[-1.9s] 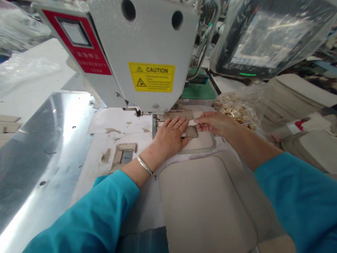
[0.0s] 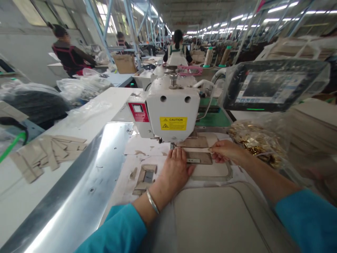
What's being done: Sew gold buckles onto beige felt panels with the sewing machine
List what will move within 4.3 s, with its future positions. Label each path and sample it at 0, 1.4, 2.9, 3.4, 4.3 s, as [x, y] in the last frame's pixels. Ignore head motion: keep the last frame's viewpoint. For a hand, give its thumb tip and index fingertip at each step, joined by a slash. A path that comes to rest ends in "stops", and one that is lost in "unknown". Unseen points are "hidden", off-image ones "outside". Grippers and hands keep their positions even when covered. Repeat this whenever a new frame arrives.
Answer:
beige felt panel: [204, 159] [181, 158] [201, 156] [200, 156] [216, 149]
gold buckle: [212, 150] [190, 150] [210, 148] [211, 150] hidden
narrow beige strap: [196, 150] [174, 149] [192, 147] [192, 149] hidden
left hand: [194, 166]/[184, 151] [164, 162]/[159, 158] [180, 168]/[180, 158] [219, 221]/[213, 194] [216, 218]/[207, 193]
right hand: [209, 150]/[212, 152] [190, 150]/[192, 153] [209, 148]/[211, 149] [210, 150]/[212, 152] [227, 141]/[230, 141]

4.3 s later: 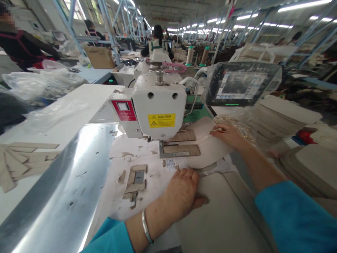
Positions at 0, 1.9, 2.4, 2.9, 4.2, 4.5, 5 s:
stack of beige felt panels: [216, 214] [216, 214] [216, 214] [216, 214] [294, 248] [245, 210] [201, 230]
left hand: [206, 204]/[197, 183] [203, 193]/[198, 179] [204, 194]/[198, 179] [202, 194]/[199, 181] outside/[246, 222] [214, 224]/[207, 201] [170, 201]/[172, 187]

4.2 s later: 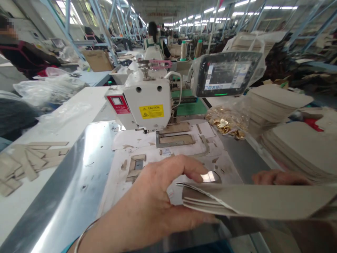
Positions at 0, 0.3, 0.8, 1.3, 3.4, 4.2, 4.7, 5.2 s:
stack of beige felt panels: [255, 200] [225, 181] [193, 204] [191, 201] [186, 190] stops
beige felt panel: hidden hidden hidden hidden [188, 140] [180, 140] stops
left hand: [217, 207]/[209, 177] [193, 187]/[189, 172] [166, 182]/[167, 170] [167, 181]/[166, 165] [181, 176]/[178, 161] [180, 171]/[178, 157] stops
right hand: [292, 198]/[266, 195] [234, 183]/[234, 171] [201, 183]/[208, 159] [201, 184]/[208, 164] [194, 130]/[194, 128] [201, 157]/[194, 146] [201, 158]/[197, 152] [198, 134]/[196, 126]

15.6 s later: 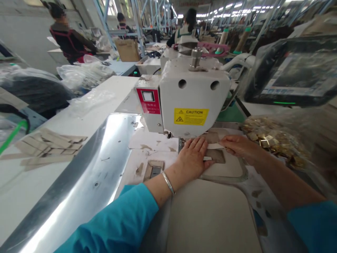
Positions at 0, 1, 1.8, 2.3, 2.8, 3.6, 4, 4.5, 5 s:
gold buckle: hidden [217, 146] [223, 148] [223, 146] [224, 147] [222, 150] [222, 146] [223, 148] [225, 147]
narrow beige strap: [212, 146] [204, 145] [215, 147] [215, 146] [216, 146] [199, 147] [203, 146] stops
left hand: [214, 161]/[208, 142] [207, 164]/[195, 144] [218, 162]/[214, 144] [218, 162]/[214, 143] [218, 162]/[214, 143] [218, 162]/[222, 152] [203, 163]/[196, 151] [209, 162]/[196, 151] [196, 165]/[190, 152]

